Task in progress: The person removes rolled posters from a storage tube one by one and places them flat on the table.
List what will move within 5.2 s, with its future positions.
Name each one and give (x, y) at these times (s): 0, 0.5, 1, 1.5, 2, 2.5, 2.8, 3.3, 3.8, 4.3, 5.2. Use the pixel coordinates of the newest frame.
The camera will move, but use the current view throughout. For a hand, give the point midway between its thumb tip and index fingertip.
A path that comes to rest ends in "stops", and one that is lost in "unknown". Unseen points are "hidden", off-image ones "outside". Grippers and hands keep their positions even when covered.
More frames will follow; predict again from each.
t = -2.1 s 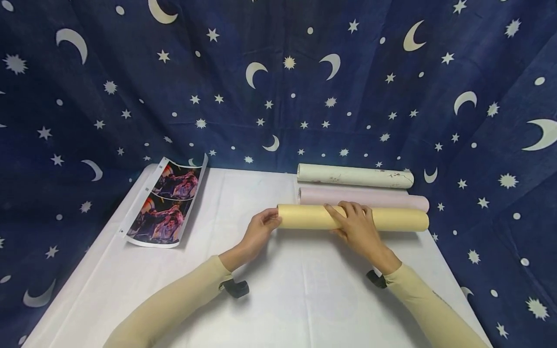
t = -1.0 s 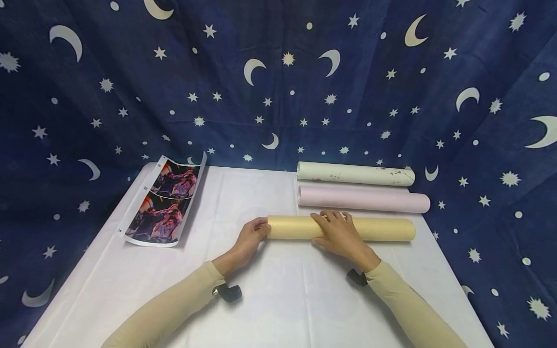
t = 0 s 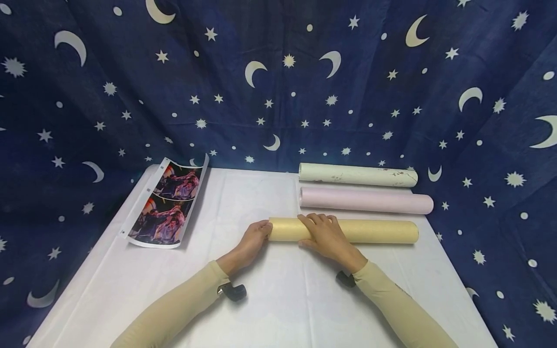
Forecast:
yellow storage tube: (344, 231) (343, 231) (349, 230) (355, 230) (362, 227) (366, 226) (369, 226) (372, 227) (376, 228) (380, 227) (384, 229)
poster with purple group photos: hidden (266, 230) (266, 227) (266, 225) (265, 223) (264, 221) (264, 220) (264, 220) (263, 219) (263, 215) (258, 210)
left hand: (276, 226) (270, 226) (266, 225) (260, 221) (253, 220) (246, 216) (245, 215) (242, 215) (234, 212) (226, 206) (206, 197)
right hand: (301, 230) (303, 232) (306, 230) (312, 228) (317, 227) (322, 225) (324, 225) (327, 226) (331, 226) (337, 224) (343, 223)

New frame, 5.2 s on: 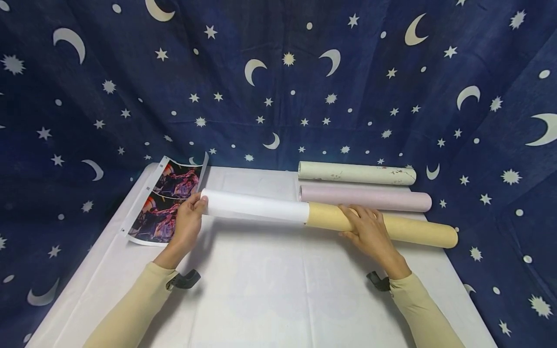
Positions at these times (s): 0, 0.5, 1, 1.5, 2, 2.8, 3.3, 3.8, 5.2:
yellow storage tube: (383, 226) (384, 227) (381, 229) (377, 227) (373, 218) (370, 202) stops
poster with purple group photos: (258, 208) (250, 204) (233, 190) (230, 188) (231, 189) (232, 192) (238, 194) (259, 203) (275, 216)
left hand: (206, 195) (191, 193) (172, 189) (169, 188) (170, 189) (172, 193) (179, 194) (198, 194) (240, 201)
right hand: (342, 221) (345, 219) (342, 224) (337, 225) (335, 217) (334, 201) (332, 193) (334, 189) (306, 227)

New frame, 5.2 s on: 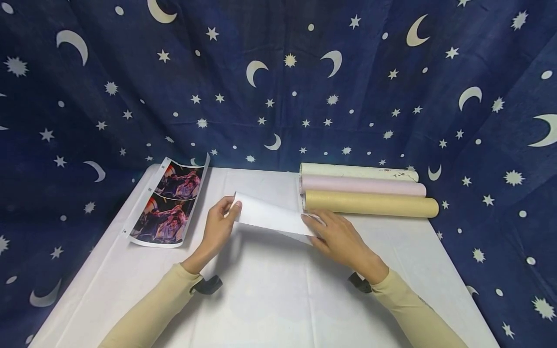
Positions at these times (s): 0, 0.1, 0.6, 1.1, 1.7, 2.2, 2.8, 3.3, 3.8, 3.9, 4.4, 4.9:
poster with purple group photos: (277, 217) (276, 215) (289, 228) (287, 210) (288, 203) (287, 204) (282, 208) (280, 212) (281, 214) (281, 214) (280, 212) (267, 202)
left hand: (241, 202) (242, 203) (239, 203) (253, 197) (261, 206) (248, 203) (248, 203) (247, 210) (246, 212) (245, 212) (244, 210) (232, 201)
right hand: (308, 228) (310, 224) (322, 216) (316, 208) (320, 206) (328, 202) (318, 212) (317, 217) (318, 220) (318, 220) (314, 218) (301, 208)

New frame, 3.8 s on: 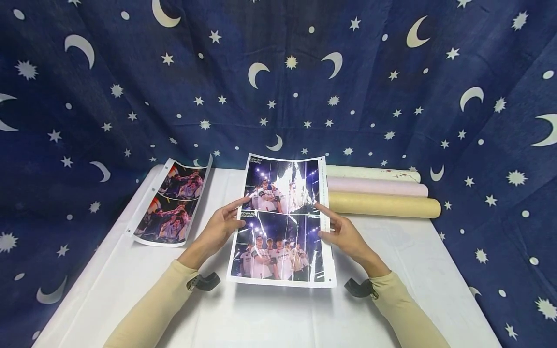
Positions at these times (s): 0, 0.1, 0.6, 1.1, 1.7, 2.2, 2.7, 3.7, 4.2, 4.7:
poster with purple group photos: (282, 214) (282, 214) (281, 211) (268, 202) (252, 195) (248, 196) (247, 196) (246, 204) stops
left hand: (248, 212) (247, 212) (246, 210) (234, 201) (221, 193) (220, 194) (222, 194) (228, 189) (246, 194) (268, 199)
right hand: (319, 220) (319, 220) (316, 217) (303, 208) (286, 199) (281, 200) (279, 202) (284, 195) (299, 198) (325, 199)

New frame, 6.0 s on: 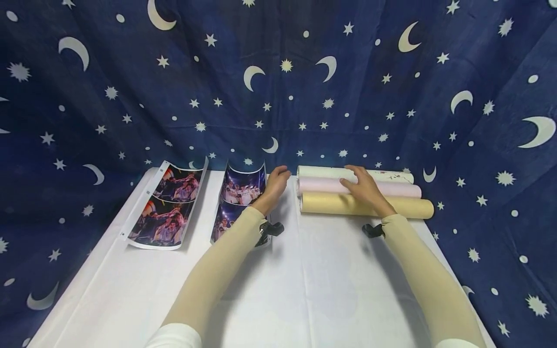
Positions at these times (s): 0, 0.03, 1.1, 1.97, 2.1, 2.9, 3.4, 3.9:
white floral storage tube: (355, 174) (355, 174) (356, 175) (358, 170) (360, 169) (365, 164) (368, 166) (369, 171)
left hand: (290, 169) (290, 169) (304, 171) (311, 158) (315, 155) (315, 155) (309, 158) (303, 165)

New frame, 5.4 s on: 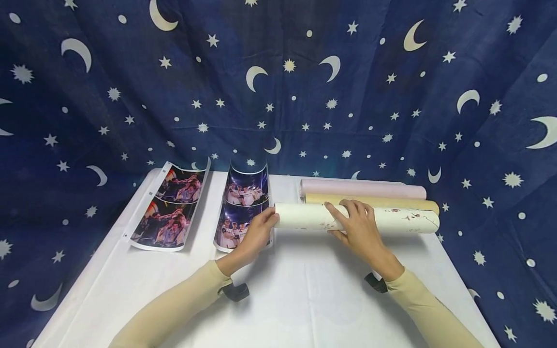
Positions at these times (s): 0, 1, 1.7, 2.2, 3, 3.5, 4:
white floral storage tube: (357, 218) (344, 232) (343, 233) (343, 233) (345, 233) stops
left hand: (282, 213) (275, 220) (274, 223) (272, 221) (267, 222) (263, 222) (259, 220)
right hand: (329, 219) (320, 233) (312, 232) (320, 231) (321, 231) stops

